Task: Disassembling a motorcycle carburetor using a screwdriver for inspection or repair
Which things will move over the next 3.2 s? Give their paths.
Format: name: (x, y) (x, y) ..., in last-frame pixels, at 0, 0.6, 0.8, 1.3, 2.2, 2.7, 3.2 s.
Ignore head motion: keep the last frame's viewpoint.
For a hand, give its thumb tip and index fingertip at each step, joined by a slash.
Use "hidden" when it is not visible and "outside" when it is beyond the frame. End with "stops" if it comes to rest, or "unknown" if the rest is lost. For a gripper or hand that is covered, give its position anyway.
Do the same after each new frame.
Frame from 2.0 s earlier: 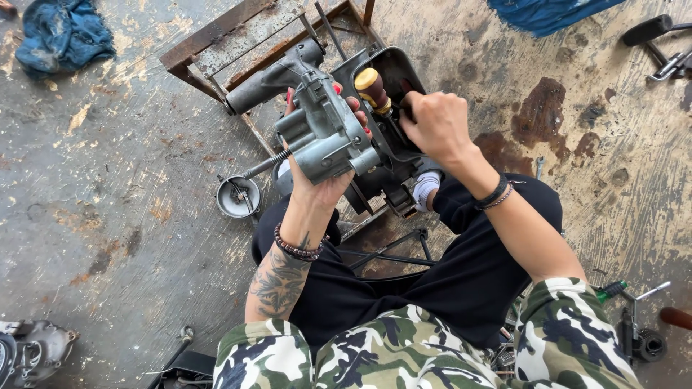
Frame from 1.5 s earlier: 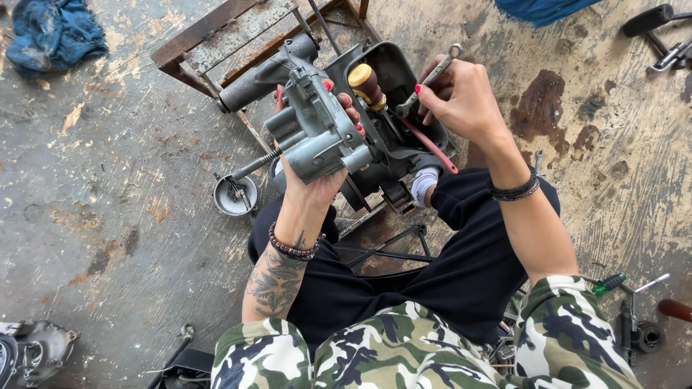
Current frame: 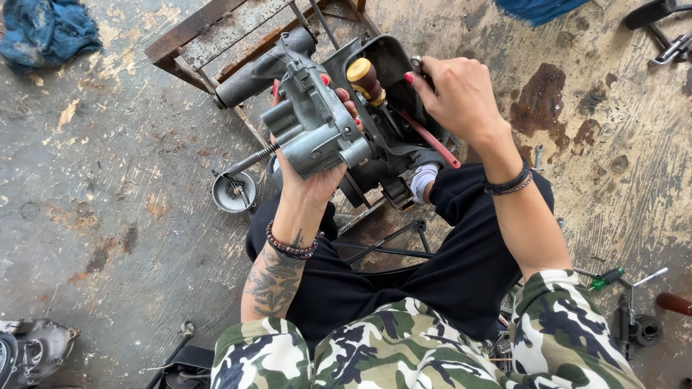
gray metal carburetor: (315, 121) (315, 118) (314, 118) (315, 117) (310, 114) (336, 101) (375, 78)
small metal wrench: (417, 66) (434, 78) (439, 73) (420, 62) hidden hidden hidden
left hand: (277, 90)/(325, 81) (279, 90)/(323, 78) (281, 97)/(325, 82) (280, 91)/(324, 79) (280, 94)/(319, 78) (289, 85)/(327, 75) (307, 133)/(312, 52)
right hand: (412, 78)/(432, 84) (424, 82)/(444, 86) (428, 73)/(438, 78) (412, 63)/(415, 54) (376, 55)/(382, 52) (373, 148)/(364, 69) (367, 119)/(384, 64)

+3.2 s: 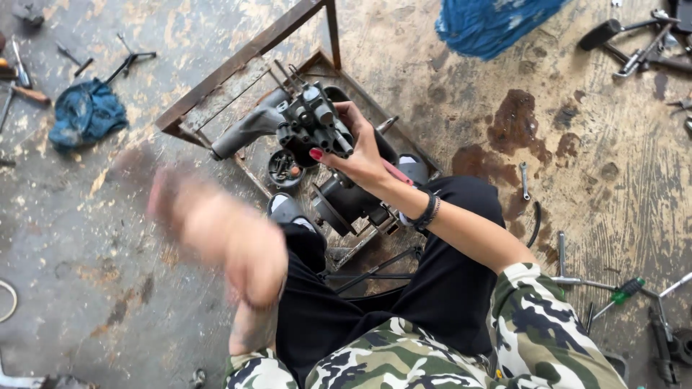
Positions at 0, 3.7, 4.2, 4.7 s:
gray metal carburetor: (316, 121) (341, 132) (367, 127) (389, 106)
left hand: (246, 165)/(256, 108) (371, 386)/(405, 347) unknown
right hand: (312, 153)/(323, 109) (347, 151)/(358, 120) (353, 156)/(372, 110) (387, 136)/(406, 92)

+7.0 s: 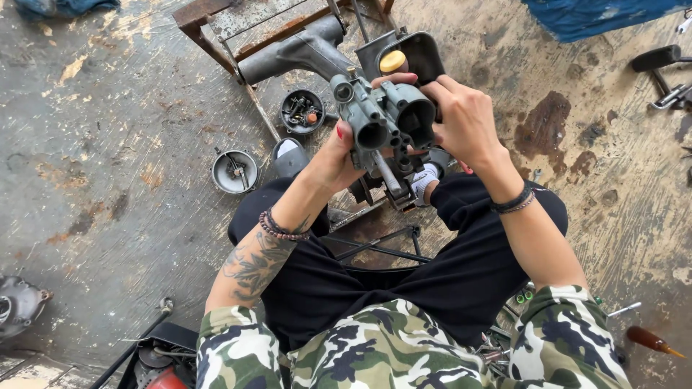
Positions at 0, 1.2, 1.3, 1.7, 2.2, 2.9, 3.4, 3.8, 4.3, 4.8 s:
gray metal carburetor: (384, 117) (381, 145) (382, 148) (367, 138) (379, 155) (412, 327) outside outside outside outside
yellow and brown handled screwdriver: (395, 67) (395, 67) (395, 67) (395, 67) (397, 73) (630, 155) outside outside outside (617, 381)
left hand: (348, 124)/(386, 104) (372, 181)/(415, 106) (380, 178)/(414, 107) (359, 166)/(395, 89) (374, 183)/(413, 116) (408, 371)/(437, 277) outside outside outside outside/(408, 365)
right hand: (418, 116)/(422, 97) (422, 83)/(429, 81) (432, 82)/(429, 84) (422, 72)/(424, 62) (399, 90)/(408, 54) (662, 171)/outside outside outside outside outside

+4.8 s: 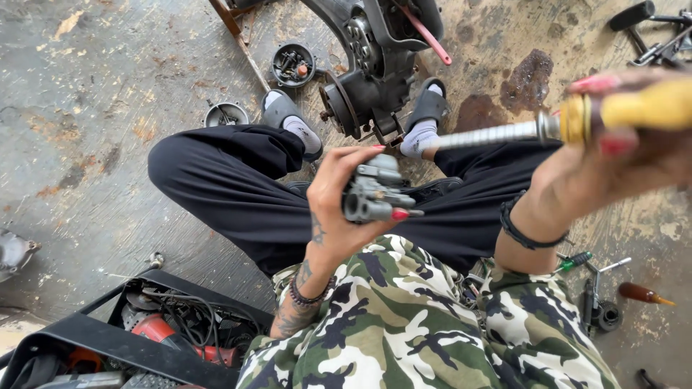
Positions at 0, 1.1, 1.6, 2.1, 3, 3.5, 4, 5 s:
gray metal carburetor: (374, 190) (346, 186) (347, 186) (339, 189) (343, 190) (349, 191) (346, 190) (372, 180)
yellow and brown handled screwdriver: (573, 121) (432, 88) (427, 84) (432, 87) (463, 89) (441, 78) (444, 97) (579, 214)
left hand: (405, 209)/(379, 150) (365, 201)/(350, 144) (367, 204)/(353, 146) (361, 206)/(345, 147) (363, 208)/(348, 150) (365, 205)/(355, 154) (362, 205)/(352, 154) (410, 190)/(379, 136)
right hand: (622, 130)/(641, 94) (427, 95)/(444, 98) (422, 96)/(436, 97) (430, 92)/(447, 90) (477, 84)/(484, 93) (439, 95)/(451, 86) (441, 104)/(463, 95) (661, 261)/(687, 151)

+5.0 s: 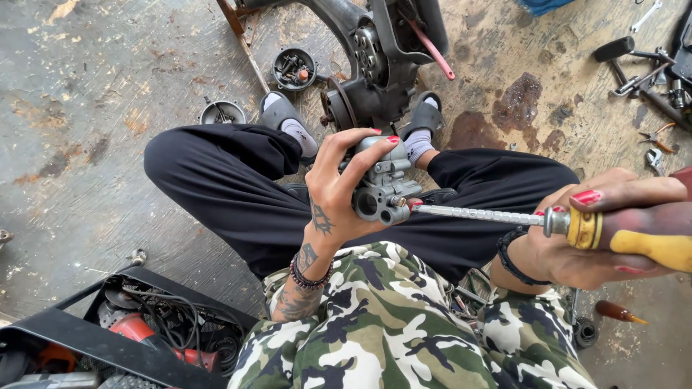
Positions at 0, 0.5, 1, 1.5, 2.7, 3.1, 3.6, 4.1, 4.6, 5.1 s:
gray metal carburetor: (382, 184) (383, 188) (382, 187) (383, 186) (391, 186) (391, 183) (402, 194) (405, 195) (406, 194) (382, 183)
yellow and brown handled screwdriver: (578, 227) (565, 232) (559, 225) (567, 228) (545, 219) (539, 209) (530, 225) (509, 226) (546, 233) (492, 194)
left hand: (418, 196)/(392, 141) (417, 205)/(393, 147) (411, 206)/(391, 145) (414, 208)/(392, 146) (417, 202)/(403, 149) (420, 191)/(402, 147) (428, 210)/(415, 161) (430, 213)/(430, 166) (431, 216)/(430, 162) (410, 198)/(401, 151)
right hand: (653, 275)/(677, 173) (637, 274)/(644, 187) (644, 253)/(661, 194) (655, 260)/(655, 195) (687, 234)/(658, 224) (691, 239)/(656, 218) (558, 274)/(666, 248) (686, 316)/(645, 279) (669, 351)/(599, 233) (603, 256)/(605, 191)

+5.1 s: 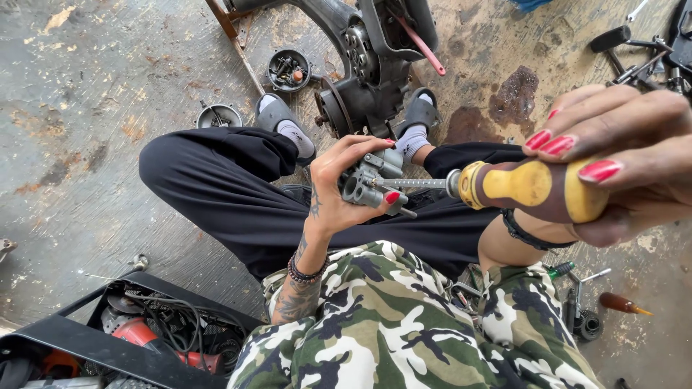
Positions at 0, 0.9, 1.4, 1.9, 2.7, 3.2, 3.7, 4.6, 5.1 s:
gray metal carburetor: (372, 178) (387, 193) (383, 189) (391, 199) (388, 198) (369, 198) (346, 204) (379, 209) (386, 203)
yellow and brown handled screwdriver: (481, 185) (500, 196) (502, 209) (509, 198) (507, 208) (488, 187) (493, 155) (504, 171) (508, 192)
left hand: (401, 192)/(391, 146) (416, 211)/(408, 160) (412, 202)/(401, 152) (421, 214)/(418, 168) (416, 213)/(413, 168) (399, 210)/(387, 164) (379, 214)/(356, 159) (416, 223)/(401, 165) (412, 213)/(404, 162)
right hand: (593, 244)/(592, 177) (570, 248)/(632, 218) (580, 278)/(641, 260) (632, 274)/(648, 216) (626, 287)/(643, 237) (600, 215)/(629, 190) (647, 83)/(589, 62) (689, 212)/(601, 40) (606, 228)/(632, 145)

